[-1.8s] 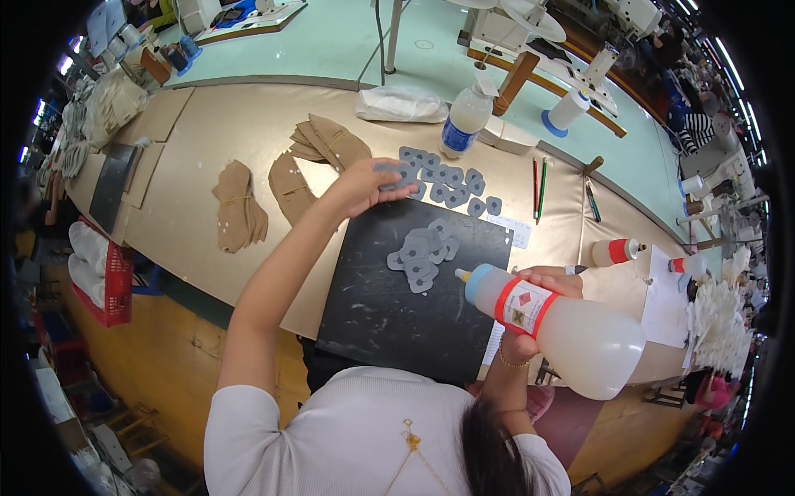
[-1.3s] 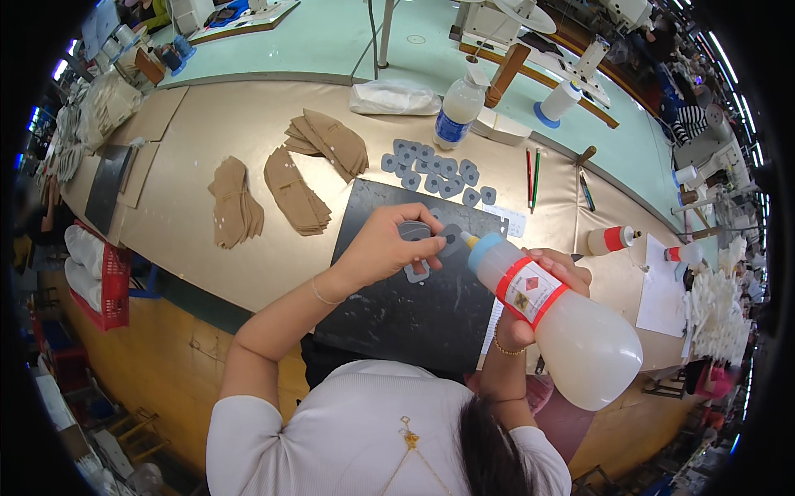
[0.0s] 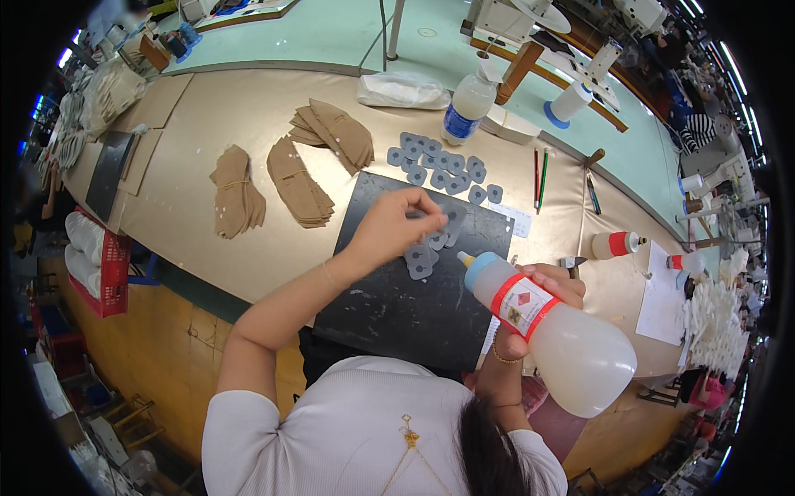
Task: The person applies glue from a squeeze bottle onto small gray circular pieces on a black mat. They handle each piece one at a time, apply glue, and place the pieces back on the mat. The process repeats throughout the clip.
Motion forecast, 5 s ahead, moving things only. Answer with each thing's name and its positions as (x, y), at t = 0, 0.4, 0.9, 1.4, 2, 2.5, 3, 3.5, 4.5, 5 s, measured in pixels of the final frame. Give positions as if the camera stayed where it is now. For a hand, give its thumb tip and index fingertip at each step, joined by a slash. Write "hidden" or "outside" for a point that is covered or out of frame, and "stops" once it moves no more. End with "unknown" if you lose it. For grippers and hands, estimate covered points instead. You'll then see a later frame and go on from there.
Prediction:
glue squeeze bottle with red label: (555, 327) (561, 325) (557, 314) (557, 314) (563, 322) (542, 316) (561, 317) (567, 313) (548, 330) (557, 335)
small stack of gray pieces: (416, 215) (402, 152) (395, 216) (413, 235) (404, 230) (408, 232) (422, 169) (429, 193) hidden hidden
gray round piece: hidden hidden (414, 214) (449, 240) (443, 234) (449, 235) hidden hidden hidden hidden
left hand: (443, 221)/(435, 221) (419, 155)/(407, 155) (408, 212)/(404, 213) (445, 245)/(438, 235) (435, 238)/(429, 231) (443, 242)/(433, 237) (442, 181)/(435, 180) (440, 193)/(438, 183) (424, 241)/(419, 232) (435, 238)/(430, 227)
right hand: (500, 356)/(548, 277) (510, 354)/(555, 274) (499, 337)/(549, 261) (500, 333)/(551, 260) (512, 349)/(558, 270) (484, 334)/(532, 265) (517, 338)/(554, 268) (525, 333)/(558, 263) (489, 320)/(550, 271) (499, 330)/(565, 272)

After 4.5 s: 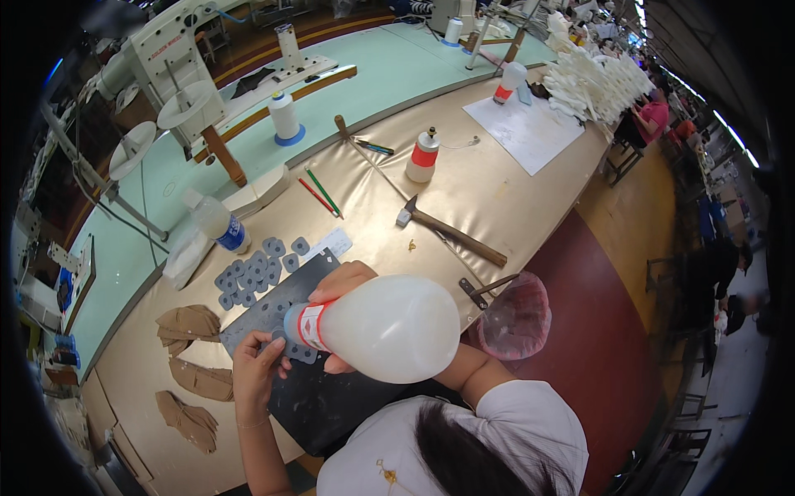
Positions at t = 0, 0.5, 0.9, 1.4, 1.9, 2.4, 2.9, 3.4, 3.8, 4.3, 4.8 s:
glue squeeze bottle with red label: (373, 327) (373, 330) (377, 318) (369, 316) (365, 330) (378, 315) (379, 306) (370, 308) (356, 347) (355, 351) (355, 354)
gray round piece: hidden hidden (296, 327) (302, 329) (291, 323) (290, 318) (258, 258) hidden hidden hidden hidden
left hand: (280, 341)/(274, 338) (278, 336)/(271, 331) (293, 334)/(289, 324) (298, 338)/(294, 328) (287, 330)/(285, 325) (285, 325)/(284, 322) (264, 258)/(252, 253) (265, 322)/(257, 302) (289, 338)/(284, 321) (288, 343)/(287, 329) (283, 340)/(280, 329)
right hand: (319, 372)/(313, 300) (322, 377)/(313, 294) (341, 371)/(329, 285) (345, 369)/(335, 276) (350, 383)/(333, 297) (367, 369)/(345, 284) (362, 355)/(349, 277) (358, 366)/(338, 272) (346, 395)/(326, 304) (347, 398)/(325, 304) (346, 402)/(322, 321)

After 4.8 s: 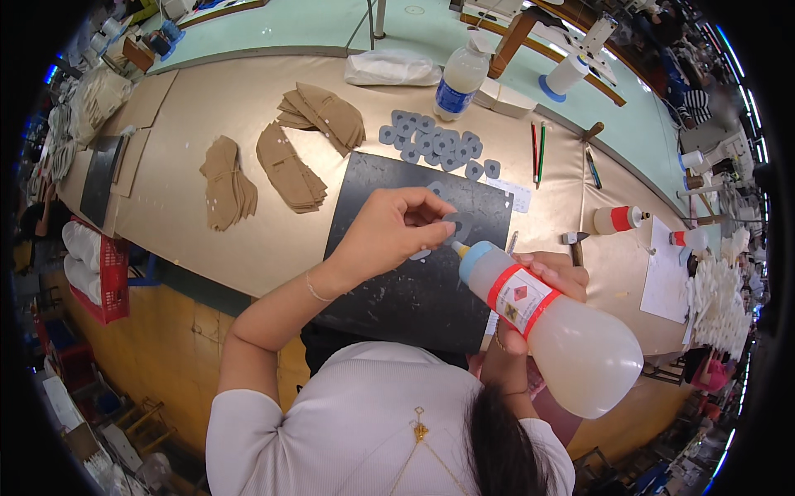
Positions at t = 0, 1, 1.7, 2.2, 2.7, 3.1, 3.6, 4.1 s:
glue squeeze bottle with red label: (554, 322) (563, 308) (571, 300) (564, 315) (561, 321) (561, 318) (562, 309) (558, 289)
thick stack of gray pieces: hidden hidden (416, 240) (417, 243) (418, 248) (410, 252) (398, 259) (405, 252)
left hand: (450, 230)/(448, 216) (451, 216)/(444, 211) (421, 223)/(416, 176) (419, 253)/(413, 217) (418, 251)/(416, 225) (408, 263)/(415, 243) (419, 251)/(421, 242) (411, 219)/(427, 218)
right hand: (496, 349)/(547, 270) (510, 341)/(553, 261) (534, 332)/(563, 251) (518, 347)/(552, 263) (508, 348)/(550, 269) (510, 348)/(547, 268) (534, 345)/(544, 260) (551, 327)/(533, 250)

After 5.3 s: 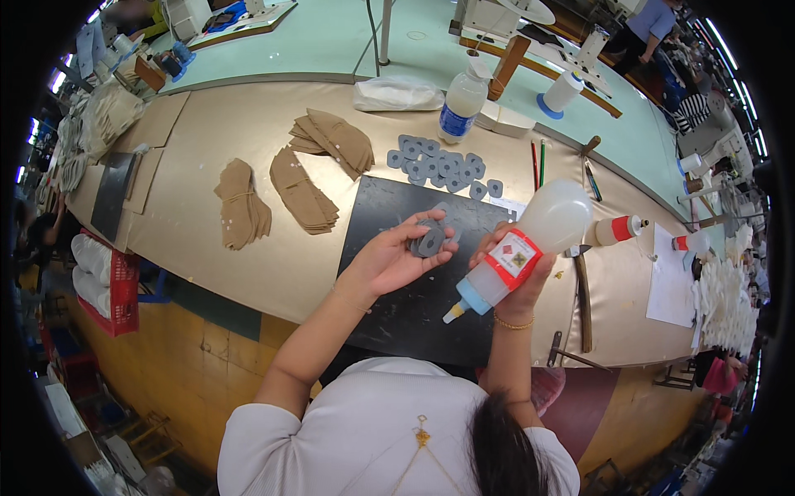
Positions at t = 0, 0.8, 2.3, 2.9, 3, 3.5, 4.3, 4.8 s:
glue squeeze bottle with red label: (524, 246) (567, 262) (550, 310) (547, 310) (551, 305) (555, 299) (563, 299) (563, 303)
thick stack of gray pieces: (430, 239) (423, 256) (410, 246) (411, 234) (406, 207) (366, 154) (423, 241) (423, 241)
gray round piece: hidden hidden (446, 250) (448, 235) (439, 210) (392, 166) stops
left hand: (419, 217)/(440, 215) (427, 256)/(433, 240) (437, 250)/(430, 249) (439, 236)/(432, 236) (431, 210)/(425, 211) (385, 156)/(381, 157) (446, 247)/(447, 236) (445, 246)/(441, 236)
right hand: (563, 257)/(499, 236) (589, 294)/(546, 235) (509, 339)/(537, 261) (505, 339)/(527, 268) (518, 334)/(536, 264) (526, 324)/(539, 259) (518, 326)/(550, 248) (518, 333)/(552, 253)

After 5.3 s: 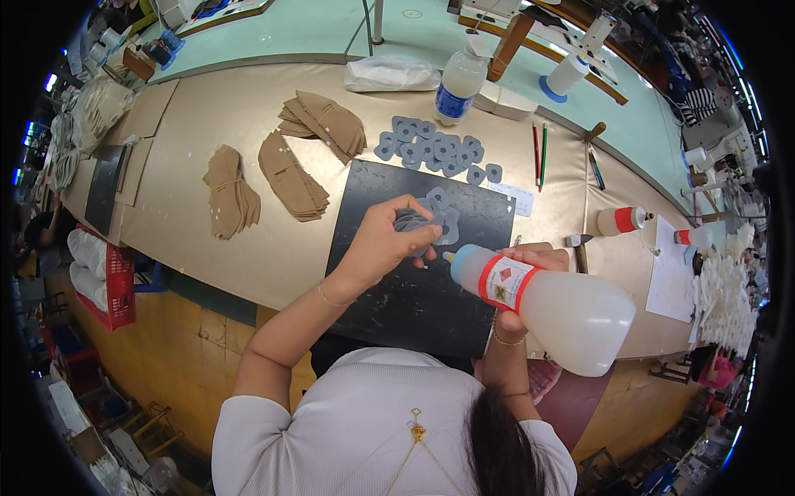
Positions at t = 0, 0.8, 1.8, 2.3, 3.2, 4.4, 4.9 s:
glue squeeze bottle with red label: (544, 301) (565, 302) (567, 304) (551, 308) (578, 301) (575, 300) (550, 306)
thick stack of gray pieces: (411, 222) (405, 178) (420, 219) (423, 220) (427, 154) (431, 229) (425, 219)
left hand: (440, 230)/(431, 221) (416, 171)/(418, 165) (447, 222)/(441, 216) (452, 225)/(440, 222) (443, 155)/(439, 153) (456, 238)/(454, 228) (456, 229)/(445, 224)
right hand: (492, 326)/(527, 250) (523, 327)/(552, 249) (513, 335)/(561, 250) (487, 326)/(541, 253) (550, 326)/(565, 257) (527, 323)/(570, 246) (493, 330)/(541, 255)

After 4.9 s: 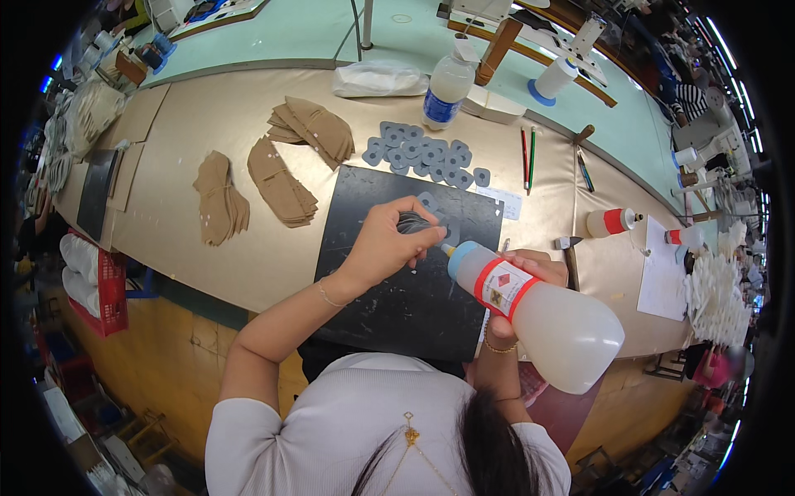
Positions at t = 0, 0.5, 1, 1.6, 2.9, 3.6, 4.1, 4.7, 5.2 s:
glue squeeze bottle with red label: (538, 309) (549, 305) (559, 302) (560, 301) (551, 315) (553, 307) (560, 299) (572, 305) (570, 301)
thick stack of gray pieces: (412, 224) (417, 208) (405, 148) (395, 191) (412, 221) (426, 168) (428, 172) (429, 219) (432, 227)
gray round piece: hidden hidden hidden hidden (448, 230) (452, 176) hidden hidden hidden
left hand: (443, 234)/(432, 229) (443, 214)/(434, 211) (422, 160)/(412, 155) (415, 191)/(413, 187) (442, 229)/(433, 225) (449, 178)/(440, 174) (438, 164)/(440, 160) (451, 225)/(449, 215) (458, 239)/(456, 230)
right hand: (480, 333)/(528, 258) (502, 330)/(537, 256) (520, 328)/(547, 256) (529, 328)/(551, 253) (497, 340)/(544, 260) (509, 322)/(541, 260) (526, 314)/(543, 256) (529, 325)/(567, 253) (522, 322)/(565, 246)

